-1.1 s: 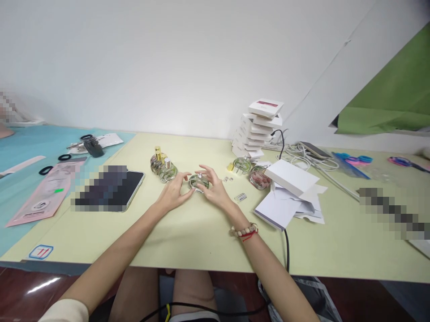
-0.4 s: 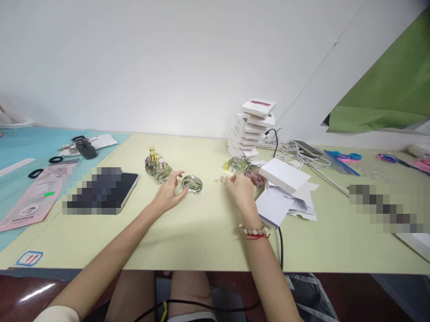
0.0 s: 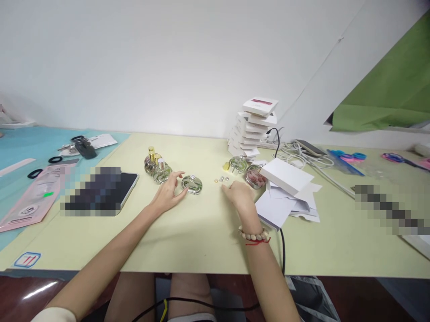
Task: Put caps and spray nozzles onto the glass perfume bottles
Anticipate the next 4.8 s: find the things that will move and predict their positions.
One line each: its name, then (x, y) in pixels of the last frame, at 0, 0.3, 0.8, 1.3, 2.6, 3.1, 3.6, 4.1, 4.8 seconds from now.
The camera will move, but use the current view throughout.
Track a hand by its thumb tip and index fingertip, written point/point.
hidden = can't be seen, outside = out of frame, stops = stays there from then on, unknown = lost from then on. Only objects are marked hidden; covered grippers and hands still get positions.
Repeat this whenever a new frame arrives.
silver spray nozzle: (222, 179) (222, 179) (222, 179) (222, 179) (222, 179) (222, 179) (222, 179) (221, 178) (207, 170)
right hand: (224, 186)/(231, 191) (228, 183)/(235, 188) (233, 176)/(235, 181) (238, 194)/(238, 184) (239, 190)/(231, 181) (236, 171)/(236, 173) (233, 179)/(234, 172) (225, 182)/(221, 180) (210, 174)/(208, 169)

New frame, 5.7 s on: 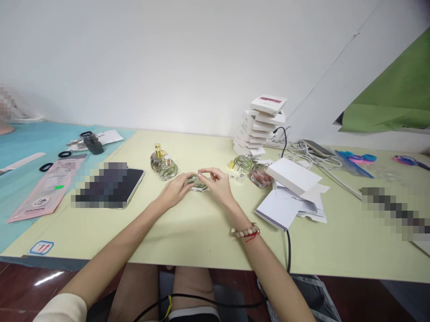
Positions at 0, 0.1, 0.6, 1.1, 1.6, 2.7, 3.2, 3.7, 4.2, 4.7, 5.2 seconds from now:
silver bottle cap: hidden hidden hidden (237, 167) (215, 167) (207, 168) (208, 167) (207, 167) (204, 169) (199, 174) (195, 173)
left hand: (193, 185)/(195, 175) (193, 185)/(195, 175) (193, 185)/(195, 175) (194, 186)/(195, 167) (198, 188)/(204, 174) (199, 195)/(203, 178) (198, 191)/(201, 170) (198, 190)/(200, 169) (199, 191)/(197, 169) (197, 186)/(197, 172) (193, 184)/(191, 174)
right hand: (201, 176)/(199, 172) (200, 176)/(200, 172) (232, 168)/(229, 164) (238, 166)/(235, 160) (220, 165)/(217, 161) (214, 167)/(211, 160) (214, 167)/(212, 159) (214, 167)/(211, 160) (210, 169)/(208, 161) (204, 175)/(198, 171) (203, 177)/(204, 161)

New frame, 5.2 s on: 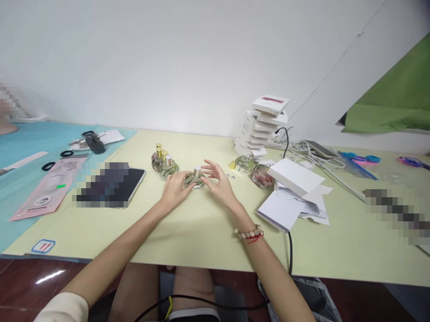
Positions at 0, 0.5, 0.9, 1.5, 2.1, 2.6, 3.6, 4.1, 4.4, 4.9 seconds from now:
green glass perfume bottle: (193, 181) (177, 170) stops
green glass perfume bottle: (245, 164) (245, 164) (244, 164) (244, 164) (243, 167) (211, 170) (195, 183) stops
green glass perfume bottle: (170, 169) (168, 166) (166, 163) stops
silver bottle cap: (196, 173) (180, 162) (178, 161) (175, 161) stops
silver bottle cap: hidden hidden hidden hidden (226, 167) (223, 167) (216, 168) stops
left hand: (195, 184)/(192, 175) (180, 175)/(166, 156) (180, 172)/(158, 154) (177, 172)/(160, 153) (175, 171)/(167, 157) (190, 184)/(193, 178) (196, 189)/(194, 182) stops
right hand: (204, 178)/(206, 161) (237, 175)/(240, 163) (236, 172)/(253, 157) (237, 171)/(250, 157) (242, 171)/(252, 162) (214, 173)/(215, 163) (215, 170)/(213, 166) (210, 172)/(218, 159) (213, 171)/(215, 165) (211, 171)/(216, 168)

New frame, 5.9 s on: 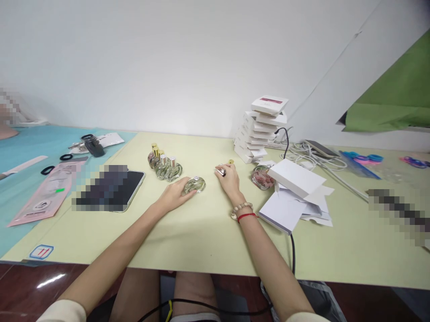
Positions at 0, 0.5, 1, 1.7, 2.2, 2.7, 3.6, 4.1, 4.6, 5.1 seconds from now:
silver spray nozzle: hidden hidden hidden hidden hidden (232, 178) (203, 172) (200, 176) stops
left hand: (195, 191)/(193, 183) (195, 191)/(193, 185) (195, 191)/(193, 185) (195, 192)/(193, 185) (195, 192)/(193, 183) (191, 187)/(191, 172) (195, 189)/(198, 177) stops
right hand: (216, 172)/(216, 168) (228, 166)/(232, 158) (226, 169)/(227, 166) (225, 165)/(226, 159) (227, 170)/(229, 162) (236, 182)/(234, 177) (206, 174)/(201, 169) (203, 179)/(199, 174) (202, 181)/(199, 175) (208, 177)/(204, 163)

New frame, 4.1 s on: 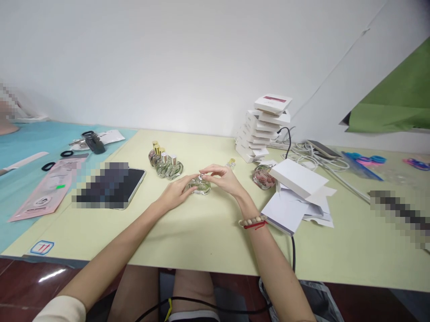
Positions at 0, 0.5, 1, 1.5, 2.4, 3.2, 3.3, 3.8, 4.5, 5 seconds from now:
silver bottle cap: hidden hidden hidden hidden (201, 168) (205, 171) (204, 171) (205, 169) (200, 176) (200, 174)
right hand: (204, 177)/(200, 173) (203, 180)/(200, 174) (209, 176)/(206, 161) (223, 173)/(227, 161) (207, 169)/(204, 161) (205, 171)/(203, 171) (203, 173)/(202, 173) (209, 167)/(202, 161) (201, 180)/(202, 177) (199, 180)/(198, 171)

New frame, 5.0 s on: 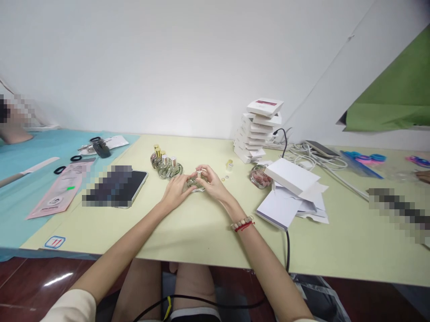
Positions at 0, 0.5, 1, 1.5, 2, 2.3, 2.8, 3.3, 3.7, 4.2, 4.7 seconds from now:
green glass perfume bottle: (196, 182) (178, 171) stops
pink glass perfume bottle: (260, 177) (260, 177) (262, 175) (252, 177) (235, 172) (215, 176) (199, 182) stops
silver bottle cap: (198, 174) (180, 165) stops
gold spray nozzle: (223, 180) (223, 180) (223, 180) (223, 180) (223, 180) (223, 180) (223, 179) (223, 179) (201, 172) (199, 174) (200, 176)
left hand: (196, 188)/(194, 177) (181, 177)/(172, 162) (184, 182)/(185, 174) (186, 183)/(189, 177) (188, 185)/(190, 180) (191, 187)/(193, 181) (195, 187)/(193, 172) (193, 186)/(197, 174) stops
right hand: (197, 179)/(196, 170) (245, 169)/(244, 160) (253, 175)/(258, 158) (247, 179)/(248, 164) (228, 170)/(236, 168) (207, 174)/(211, 170) (204, 194)/(205, 169) (223, 179)/(222, 178) (204, 173)/(200, 170) (203, 176)/(201, 173) (205, 175)/(208, 160)

